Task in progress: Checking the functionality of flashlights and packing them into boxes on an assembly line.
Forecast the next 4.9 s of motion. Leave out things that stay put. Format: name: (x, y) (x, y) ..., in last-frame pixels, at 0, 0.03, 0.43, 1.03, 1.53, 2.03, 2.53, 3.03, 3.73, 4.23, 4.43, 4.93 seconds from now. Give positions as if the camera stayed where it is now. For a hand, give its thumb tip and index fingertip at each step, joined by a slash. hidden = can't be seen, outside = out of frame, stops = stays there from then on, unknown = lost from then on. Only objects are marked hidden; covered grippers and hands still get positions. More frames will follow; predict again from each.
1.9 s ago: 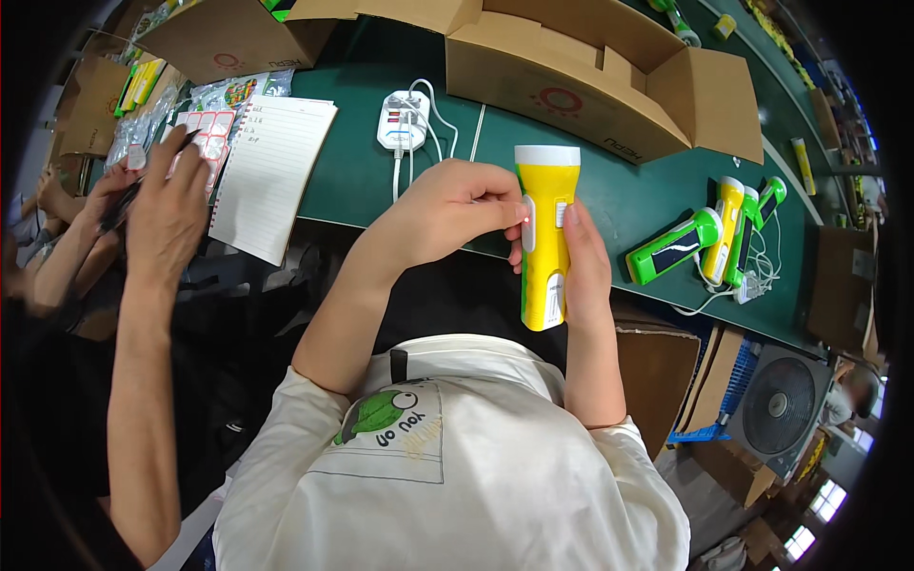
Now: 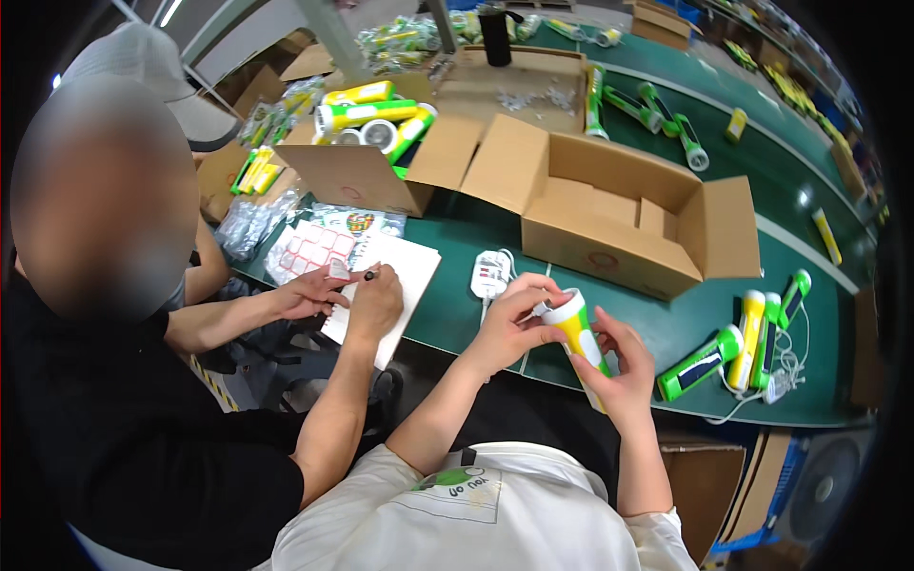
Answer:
yellow and green flashlight: (580, 343) (579, 345) (587, 321) (551, 270) (345, 67) (310, 97) (313, 112) stops
yellow and green flashlight: (594, 117) (594, 117) (594, 117) (594, 117) (594, 117) (594, 117) (594, 117) (594, 117) (599, 111) (647, 152) (636, 260) (607, 304)
white charging cable: (540, 310) (537, 308) (449, 289) (439, 290) (459, 286) (464, 289) (466, 290) (454, 292) (452, 288) (447, 290) (443, 289) (439, 290)
left hand: (561, 336)/(565, 298) (558, 334)/(562, 297) (450, 278)/(469, 276) (437, 275)/(460, 283) (464, 274)/(479, 290) (469, 276)/(479, 293) (470, 276)/(480, 294) (459, 278)/(472, 298) (454, 275)/(470, 295) (449, 276)/(466, 294) stops
right hand: (580, 357)/(600, 311) (580, 353)/(598, 306) (603, 289)/(564, 282) (575, 231)/(535, 225) (378, 44)/outside (331, 94)/(341, 62) (333, 105)/(336, 80) (376, 57)/(383, 40) (599, 109)/(618, 106) (688, 95)/(640, 96) (664, 197)/(627, 197) (634, 264)/(606, 242)

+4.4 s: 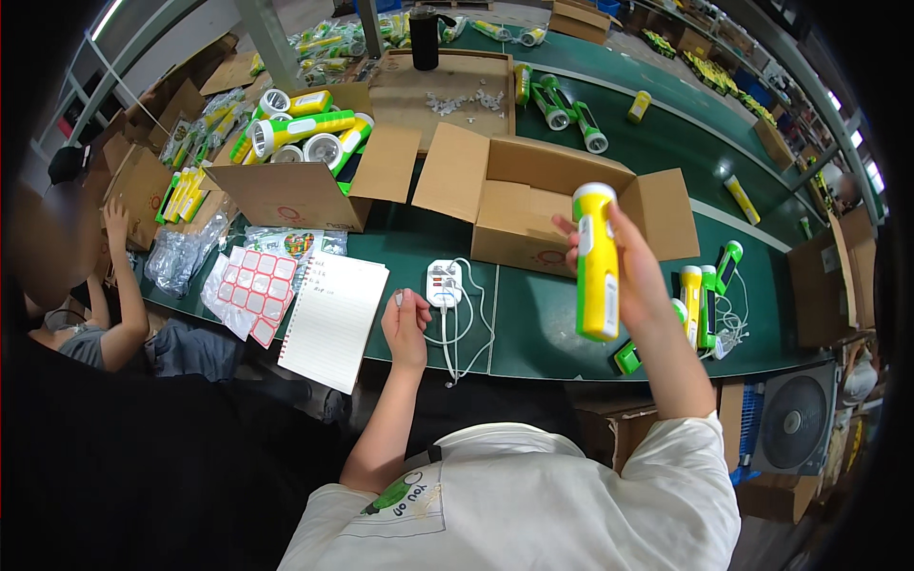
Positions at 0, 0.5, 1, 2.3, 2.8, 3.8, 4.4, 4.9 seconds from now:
yellow and green flashlight: (596, 261) (575, 304) (550, 349) (562, 350) (585, 338) (587, 336) (584, 334) (595, 338)
white charging cable: (401, 304) (398, 306) (396, 304) (391, 303) (464, 334) (449, 316) (445, 320) (460, 319)
left hand: (404, 291)/(422, 306) (400, 291)/(419, 306) (397, 289)/(416, 304) (393, 290)/(412, 303) (490, 334)/(475, 328) (477, 321)/(471, 322) (475, 326)/(466, 330) (485, 326)/(481, 324)
right hand: (617, 203)/(579, 203) (595, 265)/(564, 246) (560, 317)/(536, 306) (580, 311)/(551, 308) (605, 323)/(596, 301) (614, 329)/(627, 295) (616, 313)/(616, 300) (630, 320)/(627, 302)

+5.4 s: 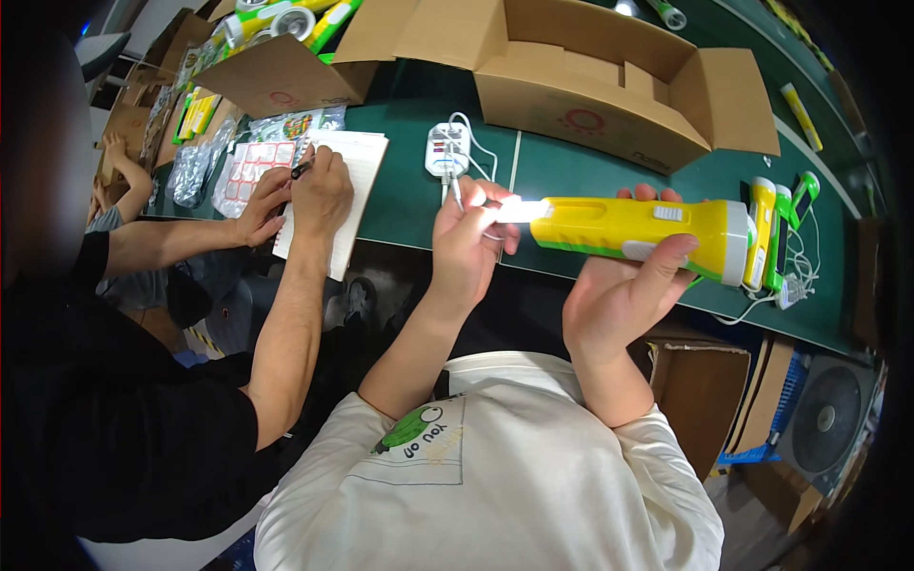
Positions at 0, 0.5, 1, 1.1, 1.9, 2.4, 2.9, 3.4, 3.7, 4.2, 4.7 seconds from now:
yellow and green flashlight: (638, 231) (632, 216) (576, 197) (571, 204) (539, 239) (534, 244) (523, 256) (536, 246) (545, 247) (544, 247) (568, 235)
white charging cable: (457, 188) (467, 206) (523, 202) (526, 201) (517, 215) (500, 226) (510, 238) (525, 224) (533, 220) (534, 223) (530, 216)
left hand: (491, 204)/(485, 206) (508, 207)/(488, 210) (576, 247)/(532, 223) (570, 231)/(531, 220) (527, 218)/(523, 229) (523, 230)/(511, 239) (527, 250)/(510, 253) (533, 224)/(528, 223) (548, 224)/(539, 225) (541, 228)/(530, 232) (514, 213)/(504, 225)
right hand: (692, 245)/(691, 202) (693, 213)/(671, 192) (625, 174)/(594, 165) (602, 175)/(586, 168) (591, 196)/(540, 196) (584, 200)/(535, 217) (577, 212)/(537, 218) (587, 192)/(546, 214) (594, 186)/(543, 217) (598, 196)/(541, 234) (633, 189)/(569, 208)

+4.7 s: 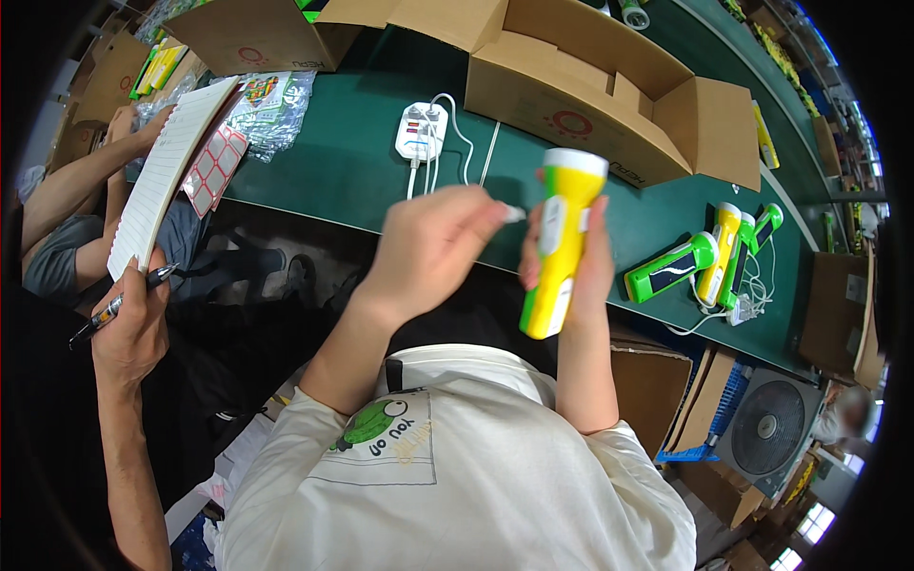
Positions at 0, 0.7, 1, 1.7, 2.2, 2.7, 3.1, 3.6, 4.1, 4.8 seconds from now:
yellow and green flashlight: (560, 243) (570, 258) (562, 259) (660, 57) (550, 62) (489, 5) stops
white charging cable: (507, 214) (362, 143) (367, 144) (372, 155) (396, 164) (401, 163) (400, 168) (398, 167) (399, 160) (422, 165)
open cardboard box: (583, 89) (583, 89) (583, 89) (583, 89) (583, 89) (573, 80) (572, 85) (556, 69) (540, 41) (558, 35)
left hand: (491, 208)/(477, 219) (341, 137)/(359, 163) (345, 138)/(363, 165) (353, 146)/(369, 173) (382, 154)/(391, 180) (384, 155)/(393, 180) (384, 159)/(391, 182) (381, 158)/(388, 183) (417, 157)/(404, 153) (426, 173)/(422, 129)
right hand: (612, 199)/(544, 208) (610, 216)/(533, 212) (596, 211)/(524, 210) (625, 58)/(631, 29) (519, 65)/(522, 34) (537, 88)/(558, 51) (536, 191)/(536, 143) (544, 122)/(567, 102) (548, 96)/(563, 68) (550, 80)/(566, 55)

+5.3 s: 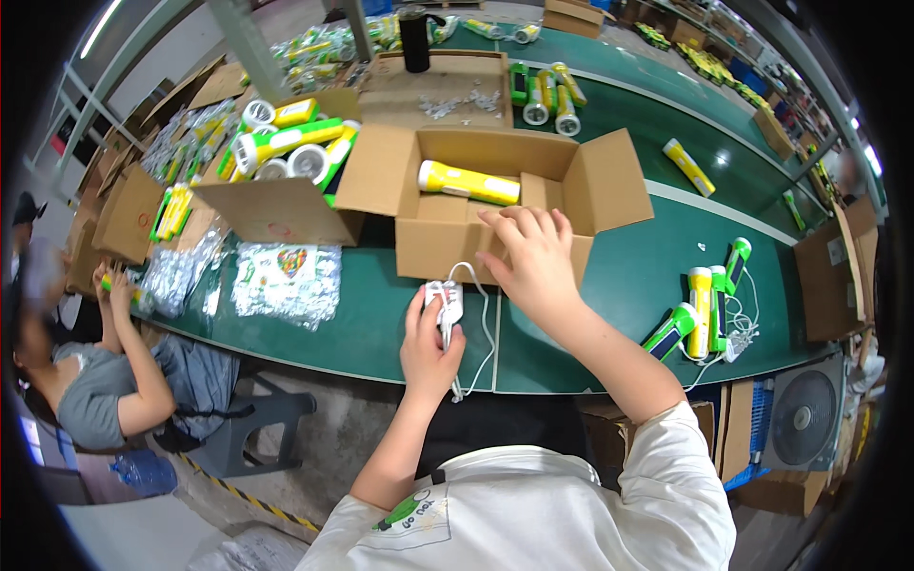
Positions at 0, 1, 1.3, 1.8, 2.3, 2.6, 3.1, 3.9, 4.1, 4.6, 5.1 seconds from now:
yellow and green flashlight: (690, 167) (678, 174) (688, 145) (557, 356) (536, 322) (541, 346) (562, 357) (562, 357) (583, 341) (586, 352) (583, 352)
white charging cable: (446, 325) (436, 330) (433, 323) (443, 323) (443, 323) (444, 322) (433, 346) (497, 338) (482, 316) (454, 328) (444, 327)
left hand: (455, 330)/(439, 297) (438, 334)/(430, 316) (451, 323)/(434, 303) (458, 323)/(433, 298) (458, 321)/(433, 296) (460, 320)/(434, 296) (444, 347)/(422, 346) (522, 358)/(506, 329) (493, 337)/(478, 311) (474, 345)/(465, 325) (465, 342)/(479, 330)
right hand: (500, 247)/(500, 211) (670, 180)/(681, 164) (703, 144)/(705, 141) (575, 326)/(534, 328) (551, 281)/(517, 292) (558, 302)/(523, 316) (585, 324)/(552, 335) (548, 374)/(572, 334) (598, 350)/(609, 308) (629, 347)/(612, 322) (630, 350)/(610, 319)

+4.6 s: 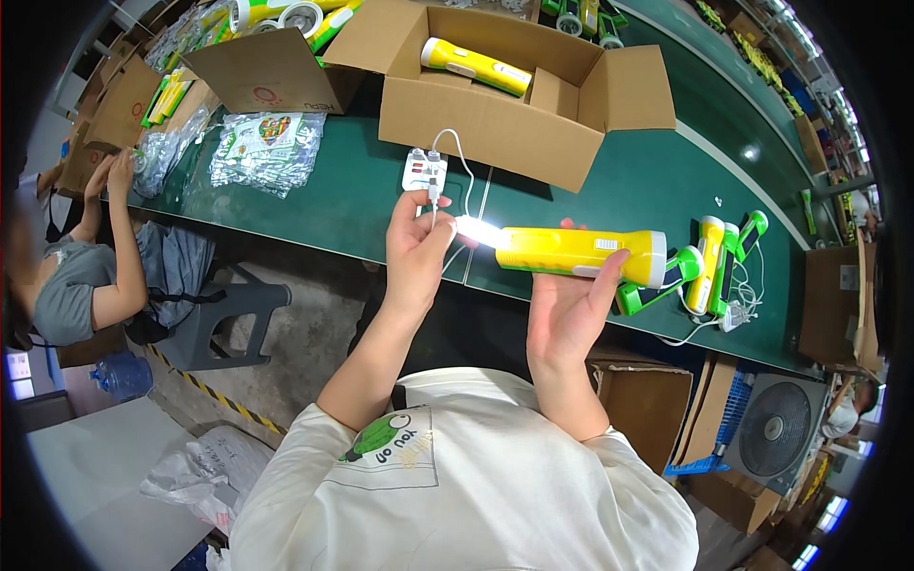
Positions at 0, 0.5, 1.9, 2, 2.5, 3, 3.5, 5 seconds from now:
yellow and green flashlight: (578, 254) (575, 253) (552, 240) (548, 232) (514, 268) (509, 276) (505, 279) (496, 47)
white charging cable: (433, 200) (421, 199) (459, 201) (461, 201) (482, 235) (482, 252) (475, 261) (375, 183)
left hand: (451, 223)/(446, 200) (443, 219)/(460, 208) (519, 266)/(492, 212) (514, 256)/(487, 211) (478, 236)/(476, 259) (481, 253)/(473, 274) (474, 263)/(468, 280) (378, 181)/(374, 202)
right hand: (629, 259)/(613, 231) (630, 261)/(611, 227) (602, 245)/(574, 205) (582, 223)/(554, 209) (557, 222)/(501, 243) (549, 227)/(493, 262) (536, 235)/(486, 250) (511, 11)/(484, 9)

